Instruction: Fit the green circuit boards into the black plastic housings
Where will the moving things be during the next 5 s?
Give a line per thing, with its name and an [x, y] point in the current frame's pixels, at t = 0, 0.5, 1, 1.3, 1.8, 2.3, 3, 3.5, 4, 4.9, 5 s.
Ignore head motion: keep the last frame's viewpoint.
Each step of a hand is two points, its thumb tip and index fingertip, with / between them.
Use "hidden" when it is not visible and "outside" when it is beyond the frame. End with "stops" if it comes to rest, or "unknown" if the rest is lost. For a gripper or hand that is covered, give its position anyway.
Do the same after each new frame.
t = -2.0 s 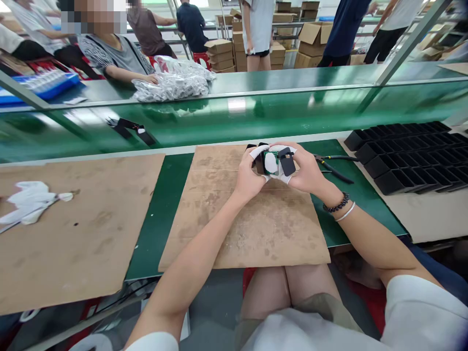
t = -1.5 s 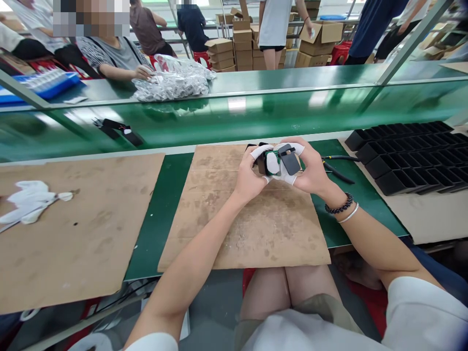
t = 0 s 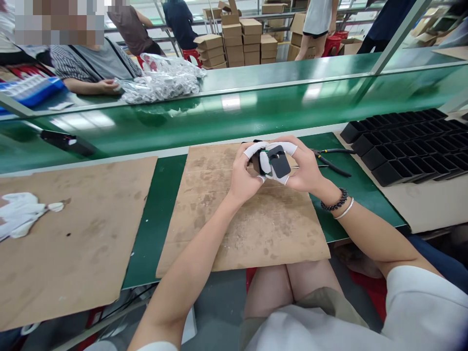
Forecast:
black plastic housing: [258, 163] [256, 163] [256, 163] [262, 165] [267, 174] [262, 172] [260, 171] [257, 173] [249, 175] [269, 161] [271, 160]
green circuit board with black cover: [268, 161] [265, 161] [264, 162] [267, 161] [271, 169] [259, 167] [261, 168] [257, 169] [248, 171] [269, 154] [271, 156]
left hand: [264, 170]/[267, 146] [262, 171]/[266, 145] [264, 171]/[266, 146] [276, 173]/[267, 151] [277, 184]/[270, 166] [273, 178]/[264, 162] [266, 176]/[261, 164] [211, 139]/[210, 135] [221, 150]/[210, 139] [258, 160]/[245, 139] [270, 168]/[253, 140]
right hand: [270, 171]/[267, 150] [267, 171]/[264, 151] [267, 171]/[264, 151] [266, 176]/[261, 153] [272, 167]/[277, 166] [274, 164]/[269, 162] [265, 172]/[265, 170] [259, 176]/[259, 171] [253, 182]/[247, 172] [261, 156]/[265, 158] [263, 155]/[261, 157]

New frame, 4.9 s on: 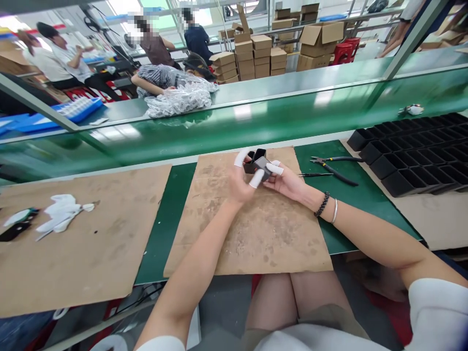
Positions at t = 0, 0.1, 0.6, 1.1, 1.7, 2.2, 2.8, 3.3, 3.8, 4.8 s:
black plastic housing: [263, 172] [265, 171] [261, 171] [265, 178] [270, 184] [255, 173] [273, 134] [205, 141] stops
green circuit board with black cover: [263, 166] [264, 168] [258, 167] [269, 173] [274, 180] [256, 165] [276, 126] [203, 136] stops
green circuit board with black cover: [413, 110] [413, 110] [413, 110] [413, 110] [413, 110] [413, 110] [413, 110] [413, 110] [351, 125] [277, 142]
left hand: [260, 169]/[248, 149] [271, 176]/[256, 150] [269, 170]/[244, 145] [276, 188]/[269, 167] [268, 198]/[274, 181] [271, 181]/[261, 165] [273, 182]/[272, 162] [270, 182]/[274, 169] [267, 175]/[270, 167] [265, 177]/[247, 149]
right hand: [264, 165]/[269, 166] [266, 163]/[264, 166] [267, 162]/[265, 167] [263, 173]/[272, 165] [277, 162]/[286, 170] [266, 161]/[272, 162] [283, 135]/[285, 129] [282, 129]/[285, 122] unknown

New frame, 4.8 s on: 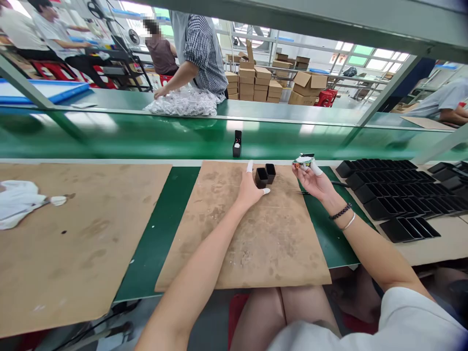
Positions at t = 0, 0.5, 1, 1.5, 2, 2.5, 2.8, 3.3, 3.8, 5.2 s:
black plastic housing: [261, 177] [273, 191] [279, 196] [273, 189] stops
green circuit board with black cover: [303, 162] [326, 161] [314, 168] [290, 184] [286, 185] [285, 186] stops
left hand: [268, 190]/[253, 162] [276, 201]/[261, 200] [287, 211]/[275, 183] [281, 200]/[275, 178] [279, 198]/[278, 176] stops
right hand: [304, 157]/[301, 161] [309, 161]/[303, 159] [303, 169]/[295, 169] [285, 195]/[288, 180] [284, 197]/[284, 181] [285, 199]/[284, 181] [284, 200]/[286, 179] [284, 201]/[285, 181] stops

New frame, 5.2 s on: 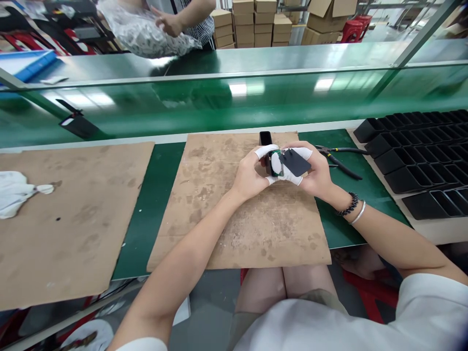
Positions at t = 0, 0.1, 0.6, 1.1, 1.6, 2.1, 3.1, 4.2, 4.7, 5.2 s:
black plastic housing: [268, 165] [268, 165] [268, 165] [273, 173] [268, 168] [271, 169] [276, 166] [270, 174] [272, 167] [268, 168]
left hand: [276, 174]/[277, 149] [277, 174]/[277, 149] [275, 176]/[276, 150] [281, 188]/[279, 163] [278, 180]/[272, 156] [279, 175]/[271, 154] [277, 176]/[272, 158] [282, 176]/[272, 169] [280, 173]/[258, 160] [274, 172]/[263, 162]
right hand: [279, 174]/[280, 155] [279, 173]/[280, 155] [275, 174]/[278, 155] [282, 167]/[284, 145] [281, 168]/[279, 163] [280, 164]/[277, 158] [281, 169]/[276, 159] [273, 181]/[263, 151] [277, 171]/[276, 140] [285, 164]/[275, 146]

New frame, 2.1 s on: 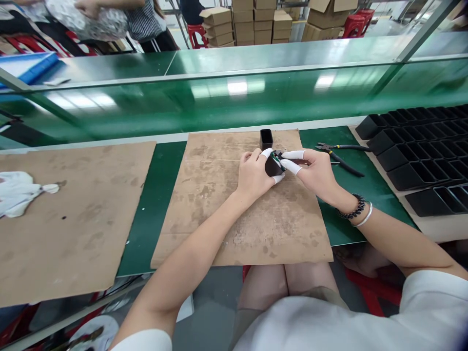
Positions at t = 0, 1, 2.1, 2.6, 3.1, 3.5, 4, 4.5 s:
left hand: [280, 173]/[273, 152] [278, 174]/[273, 156] [283, 173]/[273, 167] [281, 171]/[259, 158] [276, 170]/[265, 160] stops
right hand: [282, 162]/[279, 156] [283, 167]/[278, 156] [274, 179]/[264, 149] [278, 169]/[277, 138] [286, 162]/[277, 144] [284, 161]/[279, 139] [287, 165]/[276, 149] [286, 168]/[268, 153]

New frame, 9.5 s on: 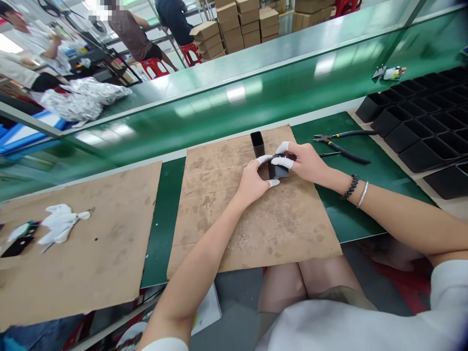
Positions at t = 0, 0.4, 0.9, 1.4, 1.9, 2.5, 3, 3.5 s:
black plastic housing: [279, 169] [280, 173] [277, 173] [283, 178] [287, 180] [275, 162] [262, 99] [247, 114]
green circuit board with black cover: [280, 164] [284, 172] [280, 170] [289, 177] [293, 179] [275, 151] [257, 91] [245, 107]
left hand: [277, 181]/[272, 157] [279, 185]/[277, 161] [278, 186]/[273, 163] [274, 185]/[282, 164] [284, 192]/[288, 168] [284, 179]/[274, 157] [270, 163]/[252, 139] [264, 160]/[264, 157]
right hand: [271, 159]/[280, 161] [276, 140]/[291, 158] [280, 154]/[274, 146] [272, 164]/[285, 165] [276, 156]/[289, 163] [276, 151]/[277, 137] [261, 105]/[264, 93] [294, 98]/[297, 94]

